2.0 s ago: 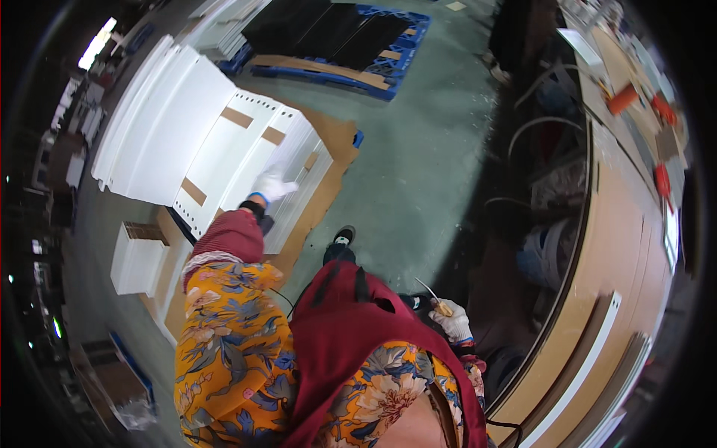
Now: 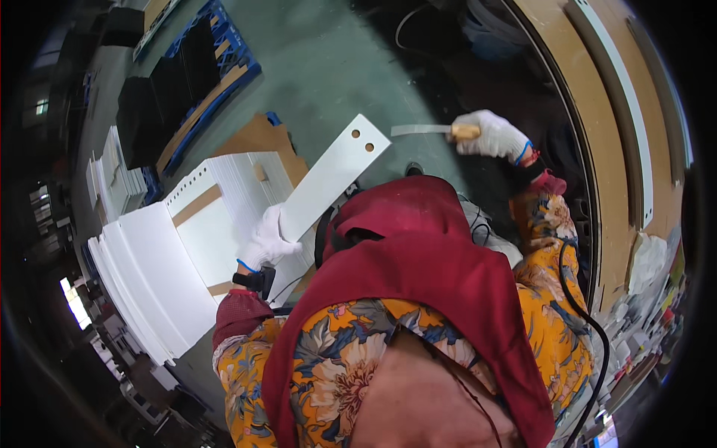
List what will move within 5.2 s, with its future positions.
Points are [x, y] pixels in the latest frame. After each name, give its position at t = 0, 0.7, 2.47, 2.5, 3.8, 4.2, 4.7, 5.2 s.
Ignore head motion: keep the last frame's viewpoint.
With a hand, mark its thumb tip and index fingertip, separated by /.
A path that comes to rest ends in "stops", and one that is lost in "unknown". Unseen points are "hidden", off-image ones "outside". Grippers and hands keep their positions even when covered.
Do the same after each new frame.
wooden-handled scraper knife: [443, 131] [461, 183] [480, 193] [483, 194] hidden [439, 156] [296, 151] [287, 161]
white plank with end holes: [296, 215] [324, 78] [585, 110] [608, 120] [612, 79] stops
left hand: [298, 244]/[285, 205] [306, 76]/[284, 53] [488, 72]/[524, 45] [509, 71]/[550, 50] [586, 90]/[603, 66] [215, 235]/[190, 242] [137, 314]/[123, 323] [133, 303]/[118, 303]
right hand: [461, 148]/[453, 138] [463, 204]/[467, 193] [475, 209]/[480, 196] [478, 210]/[482, 198] [502, 197]/[501, 184] [452, 173]/[448, 162] [310, 167]/[309, 161] [298, 178]/[301, 169]

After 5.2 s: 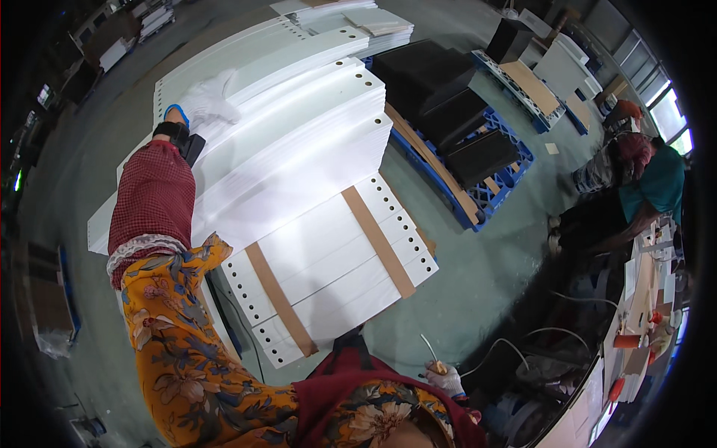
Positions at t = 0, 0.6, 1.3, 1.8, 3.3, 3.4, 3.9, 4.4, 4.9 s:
wooden-handled scraper knife: [435, 357] [427, 353] [426, 350] [423, 341] [448, 398] [461, 400] [464, 442] [466, 439] [464, 445]
white plank with end holes: [241, 78] [245, 79] [230, 89] [294, 292] [383, 347] [393, 358] [397, 384] [395, 386] [502, 377]
left hand: [232, 119]/[229, 72] [233, 120]/[229, 75] [209, 129]/[206, 74] [279, 334]/[261, 282] [365, 342]/[380, 326] [376, 353]/[393, 341] [371, 391]/[394, 370] [373, 389]/[396, 373] [478, 395]/[490, 373]
right hand: [424, 374]/[427, 367] [417, 369]/[420, 360] [416, 367]/[418, 359] [416, 356]/[416, 347] [443, 414]/[449, 403] [454, 412]/[460, 406] outside/[459, 447] outside/[456, 446] outside

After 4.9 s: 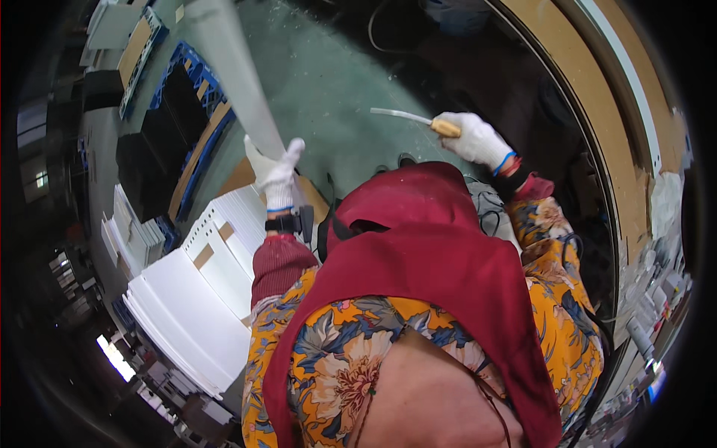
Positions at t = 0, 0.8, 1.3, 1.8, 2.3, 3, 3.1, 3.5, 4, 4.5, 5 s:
wooden-handled scraper knife: [425, 121] [451, 172] [445, 185] [470, 161] [484, 159] [465, 148] [448, 147] [387, 173] [331, 178] [361, 156] [433, 106]
white plank with end holes: [260, 125] [300, 127] [275, 42] [626, 59] [616, 46] [613, 36] stops
white plank with end holes: [235, 276] [235, 276] [235, 276] [235, 276] [235, 276] [235, 276] [235, 276] [244, 277] [244, 275] [265, 252] [299, 233]
left hand: [304, 139]/[270, 134] [264, 110]/[280, 119] [317, 62]/[285, 53] [594, 44]/[619, 28] [594, 36]/[614, 32] [291, 223]/[263, 227] [275, 251]/[249, 258] [267, 277]/[249, 283] [258, 278]/[237, 277] [279, 264]/[258, 251] [307, 261]/[287, 229]
right hand: [440, 150]/[435, 134] [447, 203]/[449, 188] [449, 204]/[451, 191] [481, 180]/[477, 163] [493, 178]/[491, 162] [475, 164]/[466, 151] [456, 158]/[449, 150] [398, 188]/[389, 174] [343, 185]/[334, 173] [383, 165]/[374, 159] [459, 131]/[445, 121]

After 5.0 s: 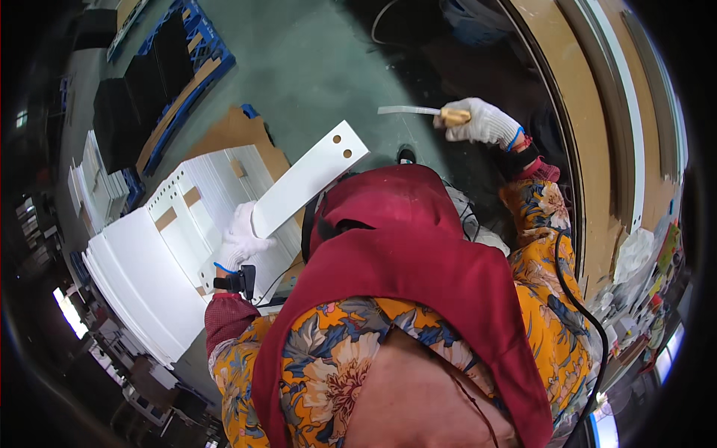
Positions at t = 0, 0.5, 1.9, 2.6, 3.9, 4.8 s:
wooden-handled scraper knife: [432, 112] [461, 118] [421, 169] [467, 171] [482, 178] [489, 181]
white plank with end holes: [269, 213] [287, 130] [288, 80] [617, 98] [640, 138] [631, 125]
left hand: [273, 241]/[257, 205] [304, 155]/[273, 124] [278, 50]/[273, 54] [573, 60]/[608, 55] [618, 118]/[635, 121] [616, 129]/[629, 123]
right hand: [453, 142]/[441, 130] [472, 143]/[467, 127] [423, 196]/[428, 181] [466, 191]/[472, 176] [477, 195]/[485, 178] [483, 195]/[487, 177]

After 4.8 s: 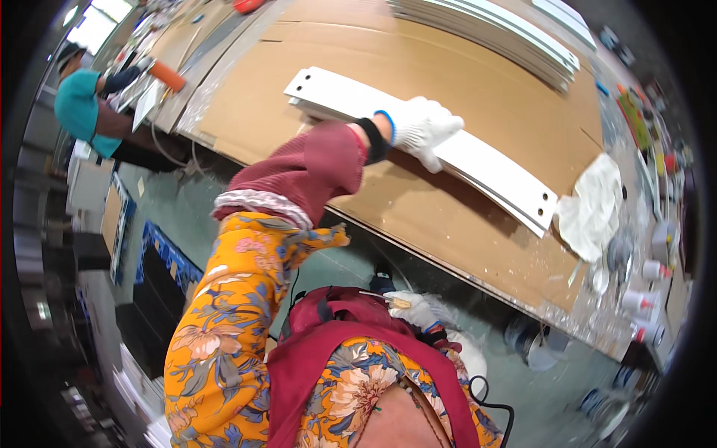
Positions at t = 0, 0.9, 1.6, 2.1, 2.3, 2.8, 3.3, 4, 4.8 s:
wooden-handled scraper knife: [389, 299] [395, 300] [353, 312] [326, 318] [302, 333] [261, 362] [265, 331] [268, 293] [319, 310]
white plank with end holes: [439, 137] [425, 126] [388, 136] stops
white plank with end holes: hidden hidden [202, 427] [230, 430] [232, 428] [224, 430] [251, 423] [243, 406] [189, 351]
left hand: [432, 163]/[446, 131] [352, 125]/[377, 89] [280, 212]/[248, 181] [257, 415]/[247, 422] [259, 418]/[251, 426] [256, 419]/[244, 422] [278, 426]/[265, 422] [272, 409]/[262, 401] [185, 334]/[189, 337]
right hand: [389, 314]/[386, 297] [394, 311]/[389, 295] [392, 295]/[383, 282] [337, 327]/[329, 316] [314, 345]/[305, 336] [269, 365]/[259, 358] [280, 338]/[276, 333] [292, 306]/[284, 302] [337, 321]/[334, 312]

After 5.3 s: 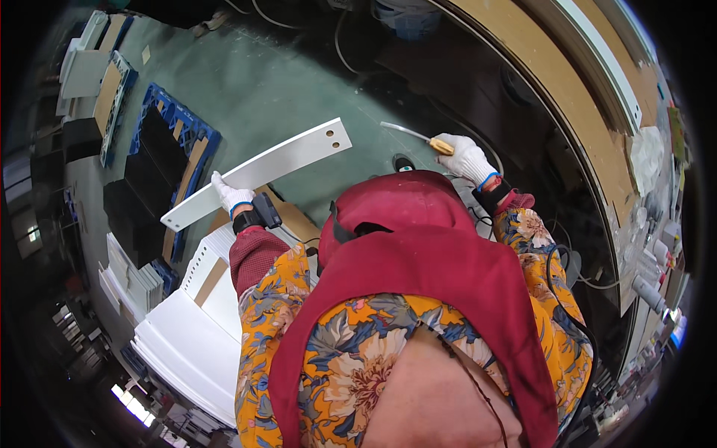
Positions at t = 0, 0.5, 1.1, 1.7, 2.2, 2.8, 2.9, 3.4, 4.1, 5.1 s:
wooden-handled scraper knife: [425, 139] [426, 179] [446, 143] [471, 138] [469, 135] [445, 136] [440, 137] [420, 138] [299, 188] [287, 203]
white plank with end holes: [249, 177] [271, 148] outside [596, 35] [576, 20] [562, 11] [563, 6] outside hidden hidden
left hand: [214, 169]/[223, 168] [244, 140]/[240, 135] outside [572, 30]/[587, 23] [565, 35]/[583, 26] [568, 42]/[587, 34] [577, 38]/[595, 25] [250, 217]/[217, 212] [194, 383]/[185, 394] [193, 385]/[183, 392]
right hand: [435, 165]/[433, 152] [442, 191]/[438, 177] [461, 160]/[454, 142] [476, 155]/[473, 139] [476, 151]/[471, 135] [478, 155]/[471, 143] [476, 159]/[470, 149] [444, 150]/[432, 142] [317, 202]/[312, 194] [302, 214]/[301, 205]

